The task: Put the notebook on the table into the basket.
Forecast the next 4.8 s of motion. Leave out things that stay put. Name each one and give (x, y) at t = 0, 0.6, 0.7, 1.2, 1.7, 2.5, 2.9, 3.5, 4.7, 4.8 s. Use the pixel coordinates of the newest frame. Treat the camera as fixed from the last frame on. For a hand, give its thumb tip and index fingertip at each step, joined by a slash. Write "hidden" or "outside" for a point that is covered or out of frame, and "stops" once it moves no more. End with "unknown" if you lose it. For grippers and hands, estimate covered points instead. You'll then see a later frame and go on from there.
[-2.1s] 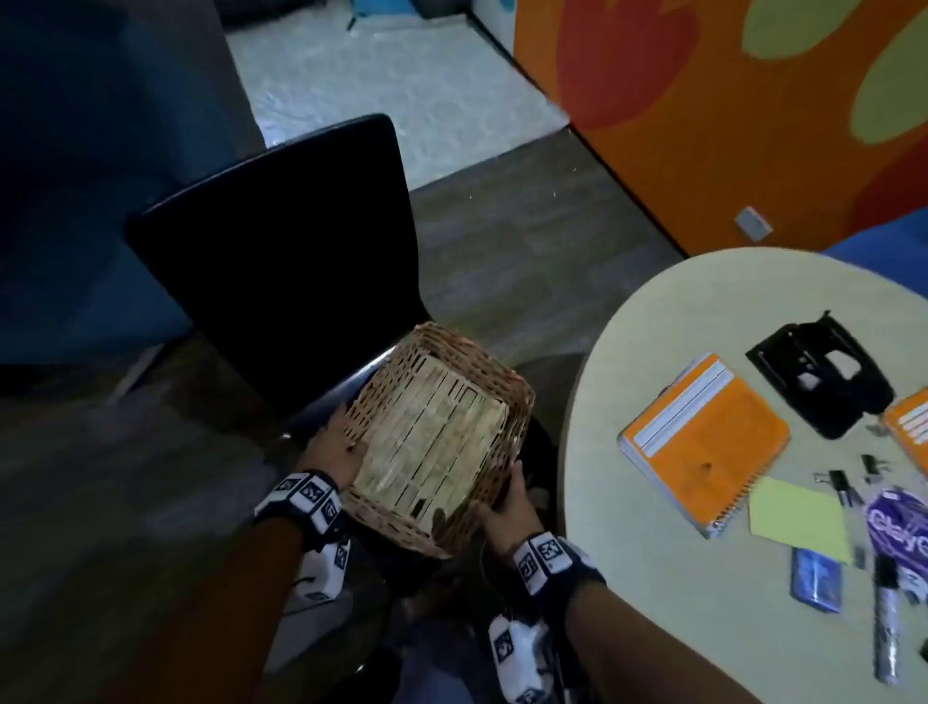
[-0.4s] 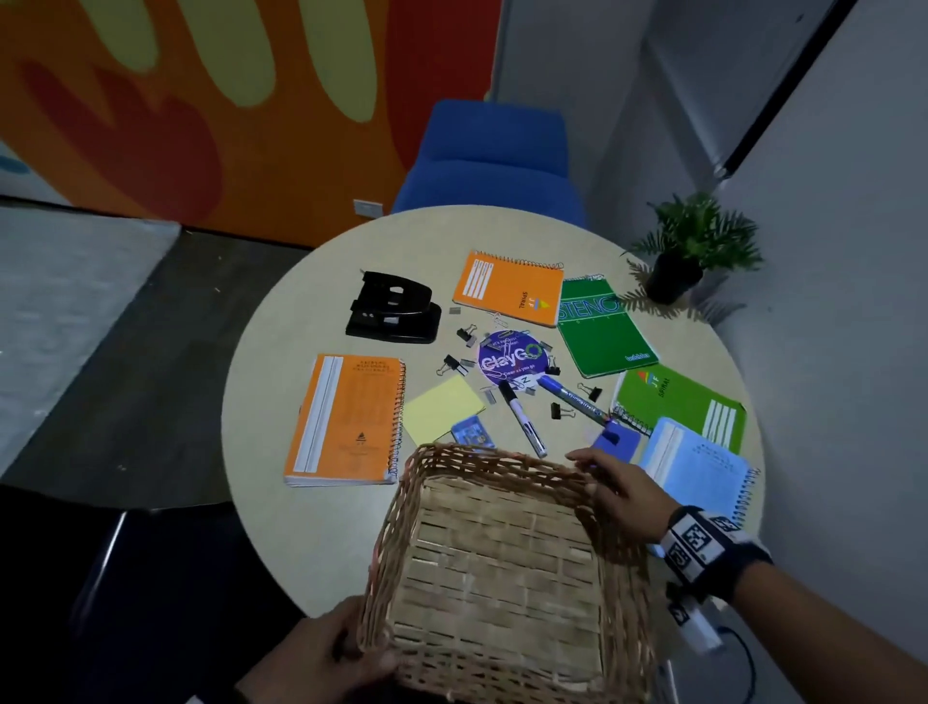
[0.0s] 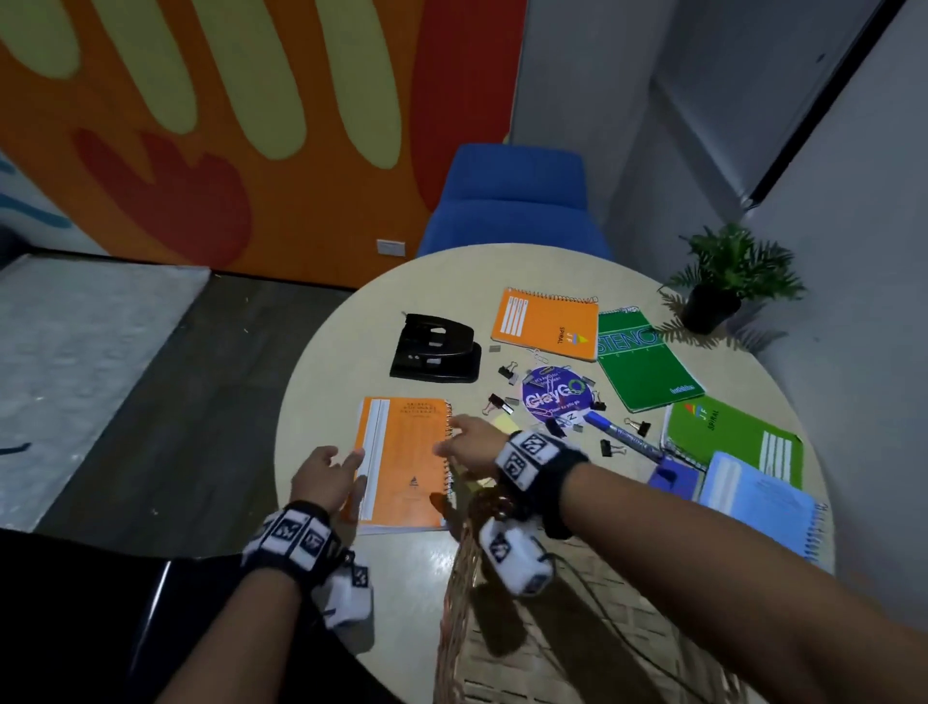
large orange notebook with long white stripe: (402, 462) (385, 455) (388, 445) (552, 601) (536, 601) (567, 559) stops
light blue notebook: (763, 508) (763, 508) (763, 508) (763, 508) (763, 508) (763, 508) (773, 541) (692, 533) (537, 601) (547, 585)
left hand: (361, 448)/(340, 453) (354, 471)/(358, 482) (352, 460)/(365, 469) (498, 566)/(510, 521) (504, 665)/(502, 655) (741, 593)/(738, 580) (748, 516)/(749, 529) (623, 493)/(637, 460) (562, 587)/(563, 574) (643, 532)/(644, 521)
right hand: (436, 448)/(446, 427) (428, 465)/(420, 468) (432, 460)/(423, 456) (596, 668)/(608, 642) (582, 649)/(596, 636) (818, 571)/(832, 569) (791, 581)/(801, 577) (742, 572)/(725, 543) (712, 520)/(739, 558) (784, 487)/(797, 510)

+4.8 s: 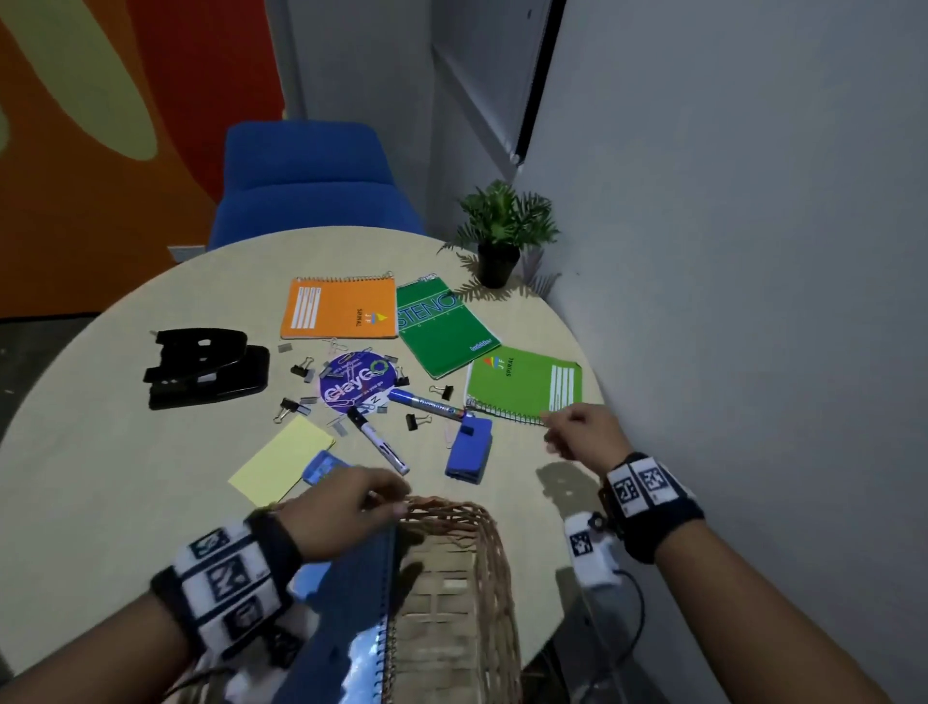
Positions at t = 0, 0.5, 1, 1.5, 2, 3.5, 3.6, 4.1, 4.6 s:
lime green spiral notebook: (525, 385) (519, 390) (547, 409) (367, 554) (330, 641) hidden hidden (327, 539) (327, 539)
dark green steno pad: (442, 327) (442, 327) (442, 327) (442, 327) (442, 327) (460, 313) (458, 311) (420, 348) (259, 552)
left hand: (406, 505)/(415, 492) (559, 424)/(567, 420) (568, 434)/(569, 420) (290, 611)/(279, 526) (260, 661)/(268, 644) (443, 339)/(440, 352) (446, 327)/(439, 355) (314, 332)/(322, 278) (167, 531)/(172, 537)
right hand: (541, 417)/(551, 435) (550, 381)/(561, 350) (570, 411)/(566, 421) (413, 589)/(402, 567) (378, 647)/(392, 652) (500, 324)/(494, 319) (504, 329)/(497, 321) (477, 415)/(475, 399) (325, 581)/(335, 569)

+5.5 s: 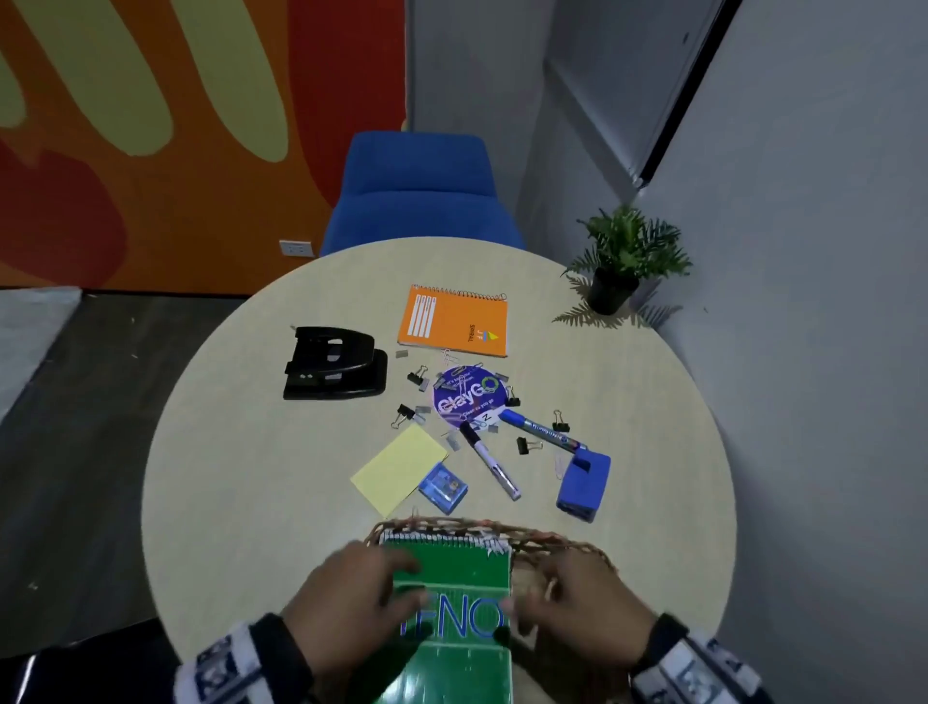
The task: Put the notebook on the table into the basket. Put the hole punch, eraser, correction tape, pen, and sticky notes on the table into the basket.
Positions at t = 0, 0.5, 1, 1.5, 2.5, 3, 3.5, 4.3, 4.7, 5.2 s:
dark green steno pad: (450, 621) (446, 595) (443, 571) (440, 550) stops
orange JF spiral notebook: (454, 321) (464, 319) (464, 323) (481, 310) (446, 680) (446, 656) stops
black hole punch: (334, 363) (334, 363) (334, 363) (334, 363) (334, 363) (334, 363) (335, 348) (587, 605) stops
blue block-shaped eraser: (583, 483) (583, 483) (583, 483) (583, 483) (583, 483) (583, 483) (583, 483) (583, 483) (583, 501) (632, 457)
left hand: (435, 597)/(429, 577) (423, 302)/(425, 308) (421, 308)/(420, 314) (429, 303)/(416, 266) outside (372, 651)/(387, 618) (351, 649)/(362, 631) (557, 441)/(567, 431) (586, 484)/(609, 484) (613, 442)/(625, 444)
right hand: (498, 606)/(545, 621) (518, 322)/(524, 333) (498, 324)/(497, 329) (557, 291)/(557, 271) (467, 572)/(455, 578) (386, 371)/(387, 374) (345, 316)/(350, 329) (605, 616)/(592, 607) (610, 612)/(600, 597) (697, 574)/(719, 531)

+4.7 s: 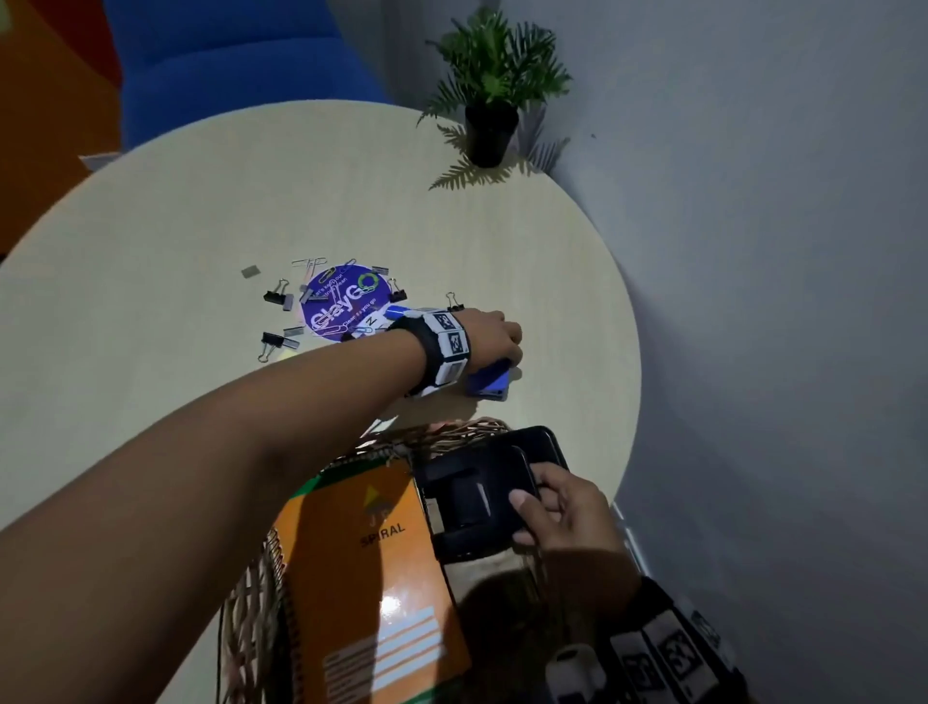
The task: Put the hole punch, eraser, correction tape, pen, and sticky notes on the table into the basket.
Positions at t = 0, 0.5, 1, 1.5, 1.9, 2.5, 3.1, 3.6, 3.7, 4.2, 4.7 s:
blue block-shaped eraser: (492, 379) (514, 329) (504, 603) (504, 580) (509, 582) (518, 571) stops
small light blue correction tape: (329, 415) (329, 415) (329, 415) (329, 415) (329, 415) (352, 409) (467, 596) (488, 614) (482, 605) (464, 583) (464, 583)
blue marker pen: (436, 320) (436, 320) (436, 320) (436, 320) (436, 320) (436, 320) (432, 319) (605, 471) (643, 563) (567, 636) (550, 621)
black-capped white marker pen: (379, 379) (379, 379) (379, 379) (379, 379) (379, 379) (379, 379) (379, 379) (379, 379) (379, 379) (400, 384) (450, 347)
left hand: (487, 363)/(512, 356) (483, 319)/(500, 317) (411, 504)/(426, 459) (253, 497)/(256, 465) (287, 417)/(291, 397) (337, 413)/(346, 393) (464, 618)/(485, 575) (448, 629)/(463, 619) (442, 628)/(444, 619) (396, 369)/(413, 352) (449, 353)/(428, 352)
right hand: (513, 491)/(503, 478) (581, 441)/(600, 390) (532, 595)/(542, 596) (518, 572)/(526, 570) (531, 568)/(546, 541) (499, 350)/(509, 335) (474, 330)/(480, 325) (649, 458)/(660, 449) (689, 541)/(701, 531) (583, 642)/(581, 631) (612, 618)/(609, 598)

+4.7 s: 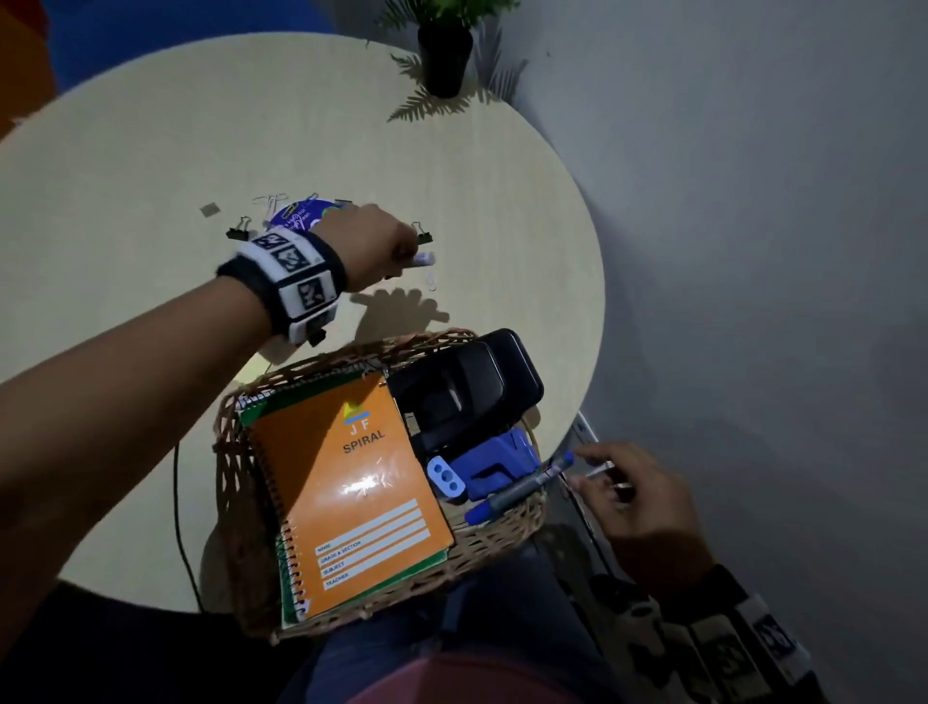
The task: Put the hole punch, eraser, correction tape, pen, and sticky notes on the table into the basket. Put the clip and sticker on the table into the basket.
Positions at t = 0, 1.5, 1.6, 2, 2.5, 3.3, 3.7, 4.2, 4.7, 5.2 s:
black-capped white marker pen: (415, 260) (487, 484) (487, 484) (487, 484) hidden hidden hidden hidden hidden hidden
yellow sticky notes: (261, 363) (264, 327) (269, 326) (261, 321) (435, 414) (476, 466) (493, 488) stops
black binder clip: (238, 276) (238, 276) (238, 276) (238, 276) (238, 276) (239, 274) (253, 308) (275, 365) (339, 463) (339, 463)
black binder clip: (384, 270) (384, 270) (384, 270) (384, 270) (384, 270) (384, 270) (384, 269) (376, 268) (347, 409) (312, 473)
paper clip: hidden hidden hidden hidden hidden (286, 372) (286, 372) (286, 372) (286, 372) (249, 344)
left hand: (413, 264)/(394, 266) (257, 344)/(215, 342) (259, 358)/(217, 344) (227, 327)/(218, 319) (404, 401)/(419, 395) (231, 275)/(227, 258) (250, 279)/(239, 269) (278, 365)/(278, 351) (225, 342)/(225, 336) (281, 375)/(301, 370)
right hand: (575, 480)/(570, 462) (579, 427)/(576, 404) (587, 427)/(582, 405) (571, 418)/(568, 395) (490, 430)/(459, 389) (474, 498)/(479, 503) (392, 255)/(370, 247) (374, 276)/(366, 274) (327, 403)/(322, 393) (406, 256)/(390, 257)

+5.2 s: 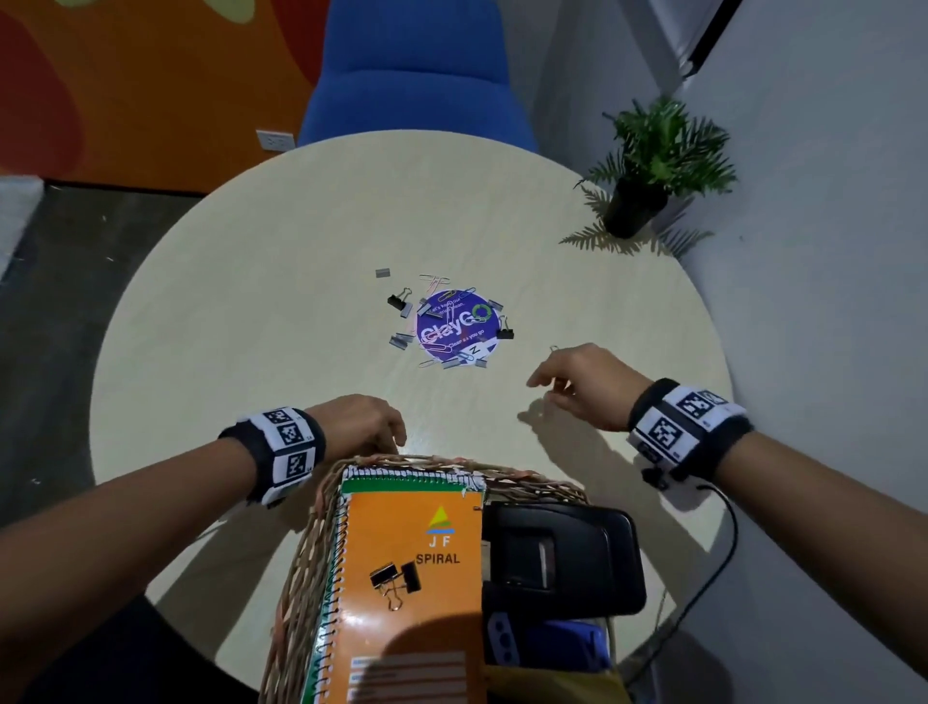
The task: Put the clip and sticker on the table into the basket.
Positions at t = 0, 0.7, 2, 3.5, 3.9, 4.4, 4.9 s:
black binder clip: (556, 363) (556, 363) (555, 364) (428, 502) (430, 571) hidden hidden
black binder clip: (505, 334) (505, 334) (505, 334) (505, 334) (505, 334) (497, 335) (471, 394)
paper clip: (373, 415) (347, 360) (389, 618) (389, 618) (389, 618) hidden hidden
strip of staples: (399, 343) (399, 343) (402, 341) hidden (350, 556) stops
left hand: (386, 453)/(402, 452) (343, 362)/(347, 365) (416, 356)/(395, 322) (393, 530)/(416, 514) (402, 517)/(407, 484) (386, 300)/(380, 286) (381, 317)/(381, 309)
right hand: (548, 395)/(531, 387) (553, 402)/(545, 401) (568, 367)/(560, 359) (441, 509)/(418, 510) (446, 516)/(419, 516) (495, 344)/(493, 332) (473, 406)/(468, 396)

